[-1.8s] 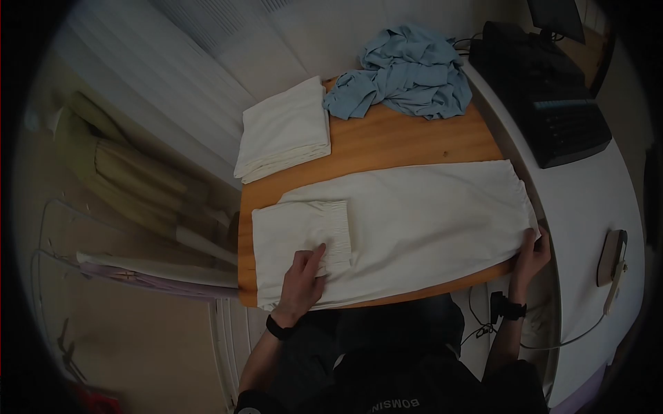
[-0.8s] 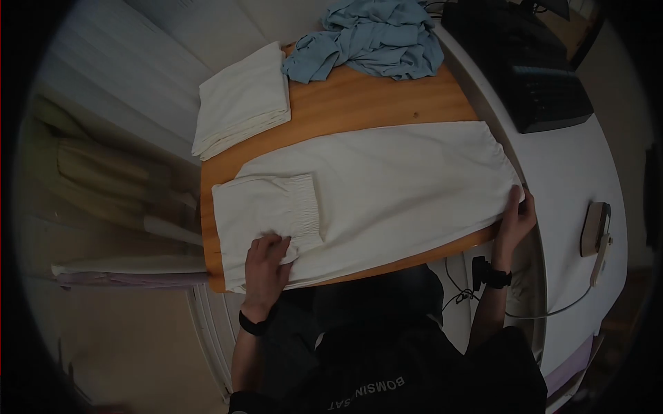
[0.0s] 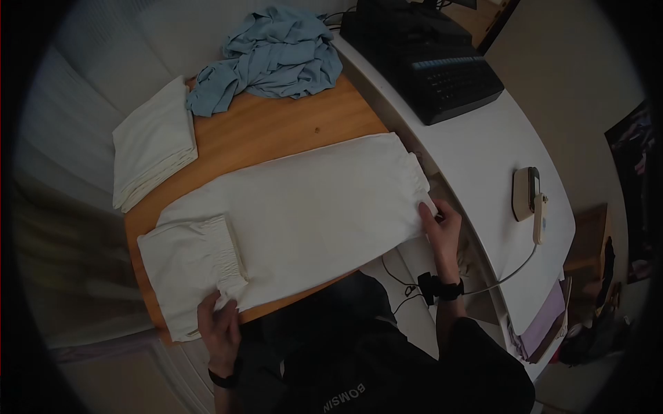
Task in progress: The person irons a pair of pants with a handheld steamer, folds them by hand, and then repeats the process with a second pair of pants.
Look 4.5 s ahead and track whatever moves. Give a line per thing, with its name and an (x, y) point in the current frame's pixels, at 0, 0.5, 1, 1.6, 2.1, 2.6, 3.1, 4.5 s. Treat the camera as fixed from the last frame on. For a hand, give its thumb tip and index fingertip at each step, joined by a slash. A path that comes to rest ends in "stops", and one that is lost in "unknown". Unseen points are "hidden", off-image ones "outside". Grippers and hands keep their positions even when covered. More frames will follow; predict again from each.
white pants with elastic waistband: (295, 226) (298, 223) (302, 224) (291, 206) (287, 216) (326, 220) (296, 228) (274, 232)
left hand: (233, 310)/(232, 301) (241, 310)/(231, 298) (369, 113)/(357, 113) (240, 4)/(258, 39) (214, 16)/(243, 37) (322, 56)/(338, 87) (409, 248)/(415, 220) (241, 303)/(220, 272)
right hand: (424, 204)/(427, 201) (424, 206)/(431, 206) (423, 124)/(421, 106) (381, 119)/(382, 115) (408, 205)/(422, 195) (439, 213)/(446, 206) (448, 201)/(437, 206) (420, 196)/(427, 183)

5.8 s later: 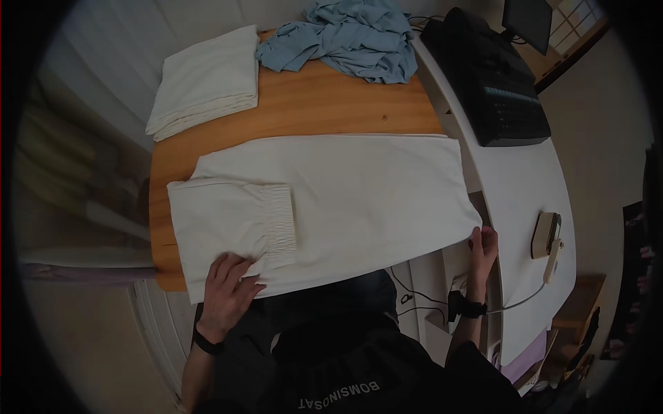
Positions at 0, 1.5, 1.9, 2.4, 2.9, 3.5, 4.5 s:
white pants with elastic waistband: (326, 210) (313, 217) (310, 175) (313, 175) (309, 175) (316, 175) (334, 172)
left hand: (255, 281)/(252, 278) (193, 206)/(187, 199) (185, 164)/(171, 156) (261, 214)/(252, 182) (272, 220)/(256, 185) (269, 208)/(259, 183) (318, 210)/(313, 174)
right hand: (478, 226)/(479, 226) (474, 226)/(474, 217) (468, 193)/(469, 188) (469, 188)/(469, 184) (467, 189)/(466, 184) stops

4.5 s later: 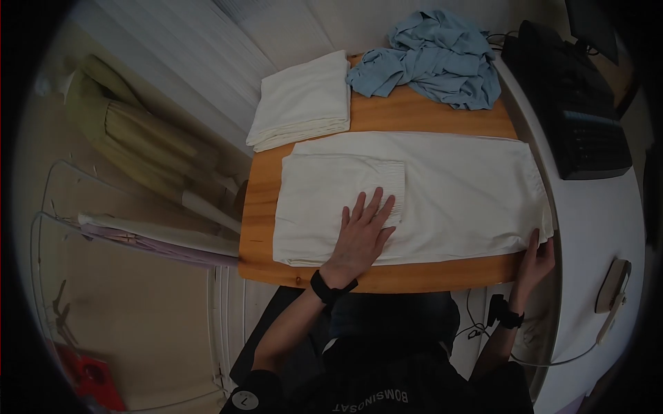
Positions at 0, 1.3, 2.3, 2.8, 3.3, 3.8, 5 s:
white pants with elastic waistband: (412, 199) (413, 200) (420, 201) (377, 199) (328, 205) (333, 208) (348, 275)
left hand: (392, 232)/(392, 199) (384, 237)/(376, 196) (386, 259)/(381, 222) (393, 262)/(380, 222) (263, 225)/(280, 217) (282, 244)/(267, 230) (295, 325)/(298, 315)
right hand: (537, 230)/(539, 225) (544, 229)/(545, 224) (557, 234)/(545, 239) (549, 192)/(541, 194) (289, 256)/(283, 238) (392, 265)/(387, 241) (416, 322)/(416, 324)

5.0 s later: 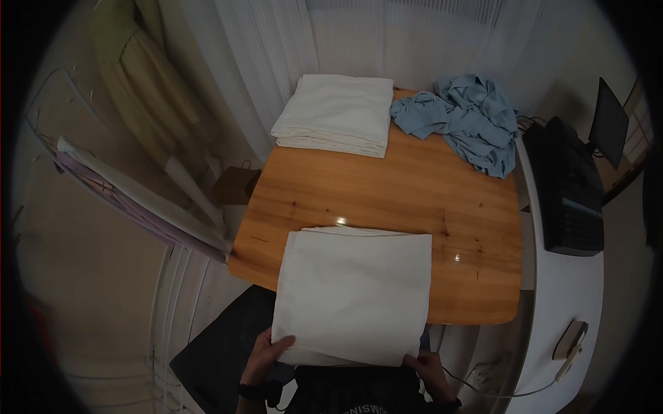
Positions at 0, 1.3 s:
white pants with elastic waistband: (354, 296) (337, 107)
left hand: (295, 338)/(295, 327) (285, 125)/(278, 122)
right hand: (409, 349)/(405, 351) (371, 128)/(375, 138)

